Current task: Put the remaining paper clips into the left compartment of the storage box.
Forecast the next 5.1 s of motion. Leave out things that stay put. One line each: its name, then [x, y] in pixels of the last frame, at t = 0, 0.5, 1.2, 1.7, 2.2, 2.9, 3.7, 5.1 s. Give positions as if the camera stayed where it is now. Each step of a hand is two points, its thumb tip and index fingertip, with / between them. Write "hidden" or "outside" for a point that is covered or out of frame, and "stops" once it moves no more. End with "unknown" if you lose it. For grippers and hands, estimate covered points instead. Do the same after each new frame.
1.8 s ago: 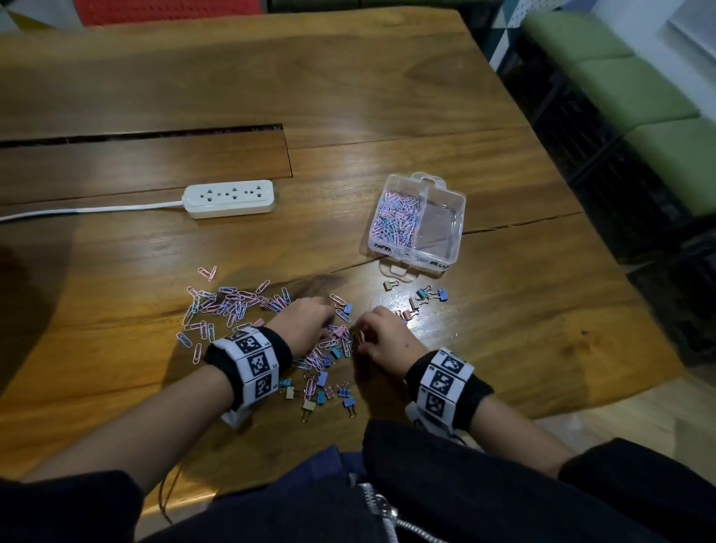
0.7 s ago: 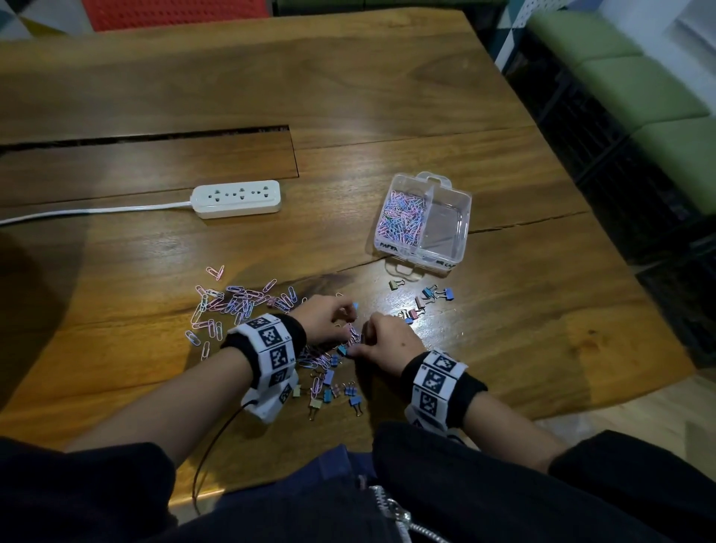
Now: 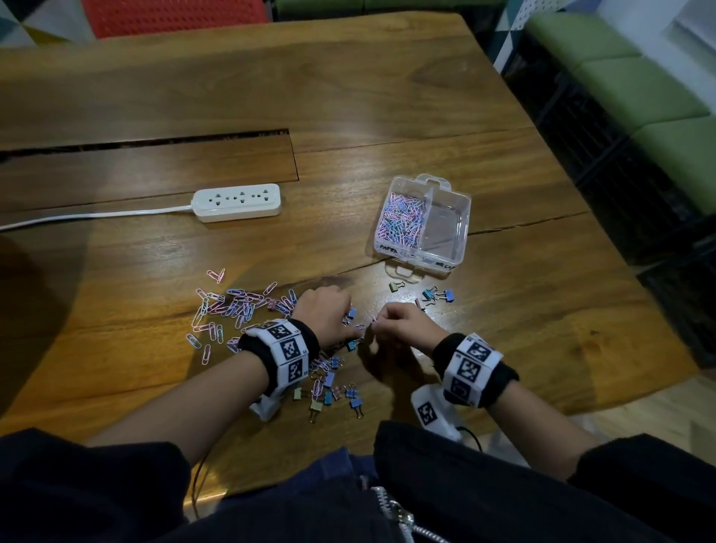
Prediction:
bunch of pastel paper clips: hidden hidden hidden hidden [296, 311] [307, 305] [320, 298] hidden
left hand: [366, 327]/[344, 306] [356, 311]/[348, 316] [345, 344]/[331, 316] [339, 330]/[331, 328] [303, 299]/[308, 308] [329, 314]/[302, 302] [324, 303]/[318, 313] [320, 342]/[312, 340]
right hand: [370, 325]/[378, 326] [385, 316]/[378, 303] [363, 357]/[366, 348] [360, 316]/[360, 324] [367, 327]/[366, 322] [359, 303]/[361, 301] [331, 313]/[334, 315] [350, 340]/[348, 334]

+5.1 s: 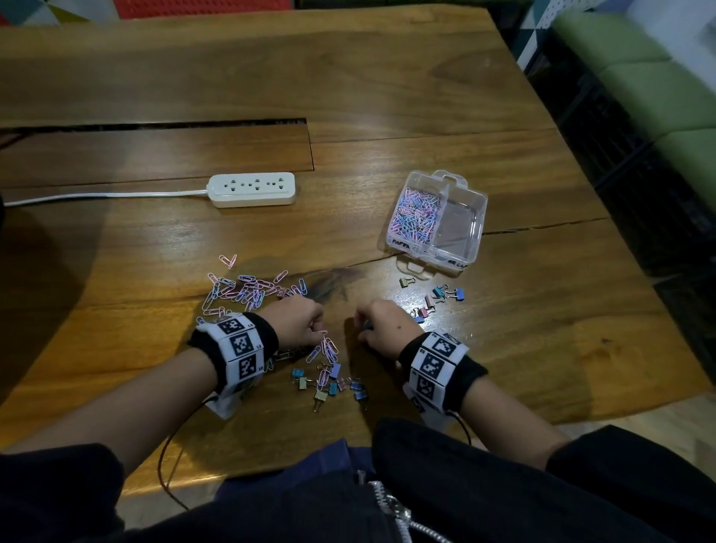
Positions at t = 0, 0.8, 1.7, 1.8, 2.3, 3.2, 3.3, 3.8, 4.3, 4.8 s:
bunch of pastel paper clips: hidden [288, 319] [304, 316] [300, 308] [267, 297] hidden hidden hidden hidden hidden
bunch of pastel paper clips: hidden hidden hidden hidden hidden hidden hidden [261, 289] [280, 290] [288, 293]
left hand: [328, 332]/[320, 331] [298, 311]/[293, 304] [317, 312]/[317, 306] [311, 304]/[310, 303] [279, 281]/[276, 288] [429, 185]/[435, 195] [421, 187]/[431, 192] [271, 263]/[264, 239] [280, 300]/[279, 281] [282, 292]/[285, 283]
right hand: [358, 332]/[357, 327] [340, 343]/[334, 331] [316, 339]/[326, 328] [311, 348]/[312, 325] [293, 339]/[310, 314] [433, 210]/[433, 219] [430, 207]/[429, 215] [422, 216]/[408, 211] [308, 295]/[306, 281] [310, 296]/[313, 290]

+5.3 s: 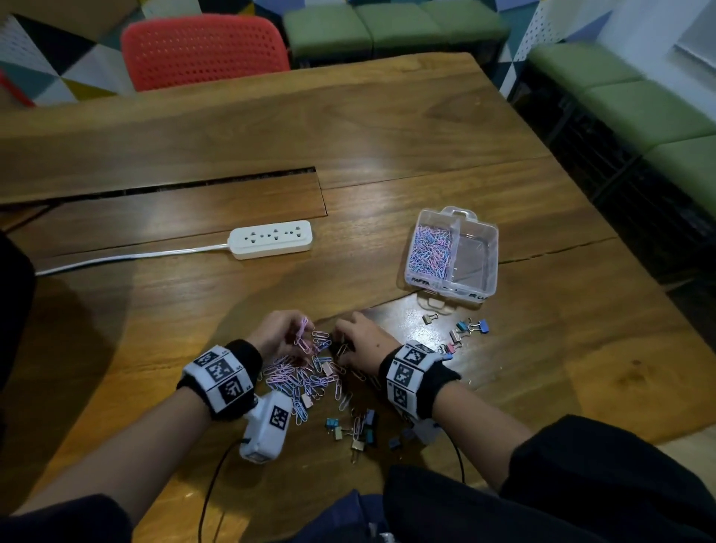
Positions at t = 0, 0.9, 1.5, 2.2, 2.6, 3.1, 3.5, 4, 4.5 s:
bunch of pastel paper clips: [303, 334] [294, 353] [291, 346] [298, 366] hidden hidden hidden [295, 366] [292, 379]
small bunch of paper clips: hidden [378, 327] [380, 338] [383, 352] hidden hidden hidden hidden [391, 367]
left hand: [302, 322]/[312, 329] [302, 354]/[291, 364] [304, 324]/[307, 334] [314, 373]/[291, 358] [314, 359]/[306, 363] [321, 360]/[314, 369] [299, 361]/[300, 362] [285, 375]/[305, 365] [305, 397]/[275, 389]
right hand: [339, 359]/[334, 336] [369, 332]/[364, 332] [353, 365]/[358, 352] [385, 335]/[379, 342] [383, 353]/[367, 353] [349, 369]/[357, 367] [353, 366]/[348, 356] [366, 349]/[367, 351] [387, 351]/[381, 362]

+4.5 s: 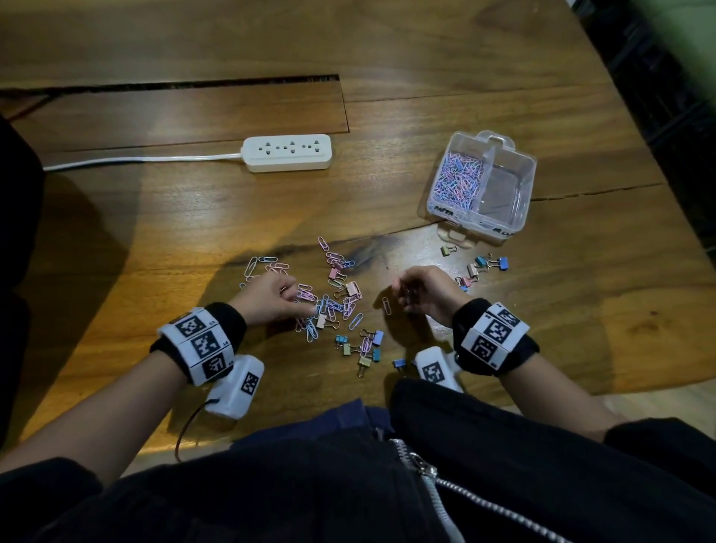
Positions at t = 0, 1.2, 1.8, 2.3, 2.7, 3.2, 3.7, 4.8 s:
bunch of pastel paper clips: [304, 294] [305, 289] hidden hidden hidden [485, 160] hidden hidden
small bunch of paper clips: [405, 291] [387, 290] hidden hidden hidden hidden hidden hidden
left hand: [316, 312]/[287, 301] [310, 284]/[302, 280] [343, 305]/[336, 288] [346, 286]/[331, 288] [431, 171]/[422, 182] [479, 171]/[485, 167] [318, 265]/[328, 229] [341, 265]/[343, 265]
right hand: [401, 277]/[396, 285] [382, 275]/[374, 276] [354, 312]/[345, 290] [382, 262]/[385, 266] [475, 152]/[471, 162] [501, 179]/[493, 170] [350, 281]/[356, 259] [379, 291]/[375, 287]

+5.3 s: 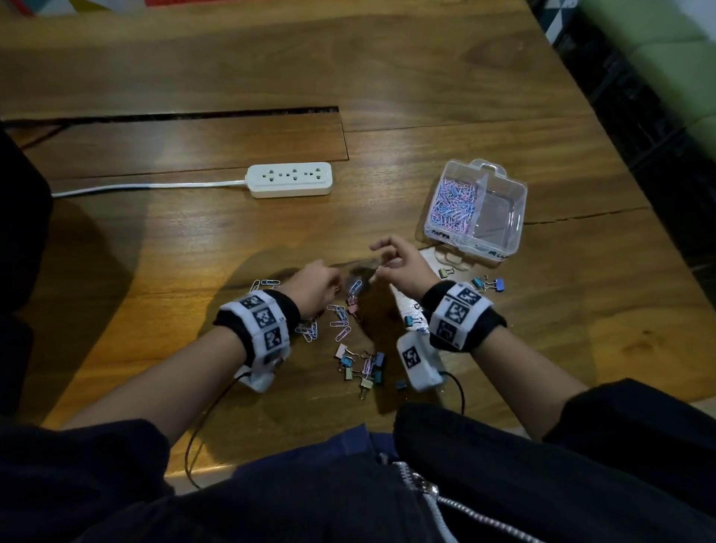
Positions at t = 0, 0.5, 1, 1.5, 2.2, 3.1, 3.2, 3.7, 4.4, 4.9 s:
bunch of pastel paper clips: hidden [295, 288] [269, 286] [320, 315] [304, 311] [321, 321] [321, 318] [302, 302] [310, 331] [289, 308]
small bunch of paper clips: hidden hidden [365, 269] [354, 293] hidden [354, 295] [355, 295] [356, 295] [358, 295] hidden
left hand: [337, 285]/[344, 281] [302, 270]/[311, 274] [283, 288]/[267, 281] [336, 329]/[319, 300] [310, 306]/[304, 305] [325, 322]/[316, 315] [327, 317]/[316, 315] [304, 297]/[310, 289] [311, 332]/[307, 323] [301, 301]/[296, 296]
right hand: [379, 274]/[370, 255] [363, 286]/[361, 282] [371, 271]/[353, 270] [360, 282]/[357, 297] [342, 320]/[345, 312] [351, 285]/[352, 300] [352, 295]/[345, 306] [339, 327]/[339, 312] [363, 301]/[345, 292] [337, 312]/[349, 304]

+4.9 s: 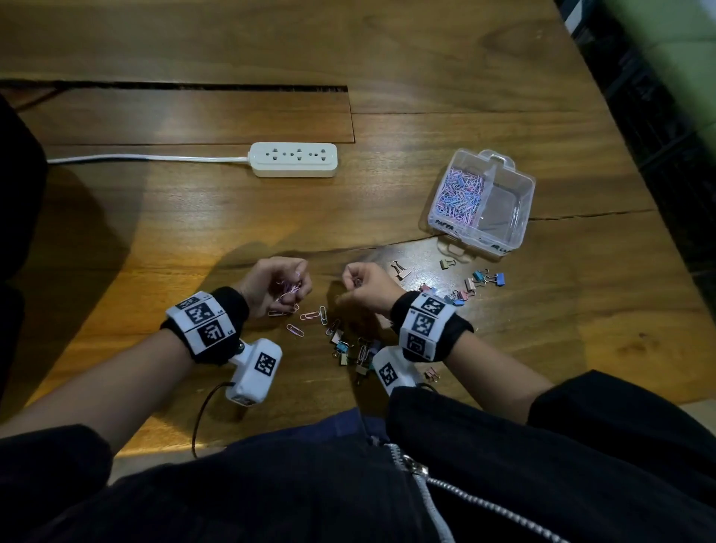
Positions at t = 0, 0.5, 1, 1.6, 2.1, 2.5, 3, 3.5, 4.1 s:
bunch of pastel paper clips: [289, 290] [282, 299] [305, 299] [424, 193] hidden hidden hidden hidden hidden
left hand: [301, 284]/[296, 279] [290, 309]/[280, 293] [306, 301]/[296, 301] [431, 183]/[433, 184] [476, 183]/[476, 188] [296, 283]/[284, 265] [299, 308]/[297, 288] [315, 327]/[307, 283] [321, 301]/[324, 294]
right hand: [336, 298]/[349, 290] [323, 319]/[325, 308] [378, 261]/[388, 265] [478, 169]/[469, 179] [445, 267]/[447, 264] [365, 323]/[371, 316] [376, 319]/[374, 313] [372, 288]/[366, 295] [348, 309]/[350, 300]

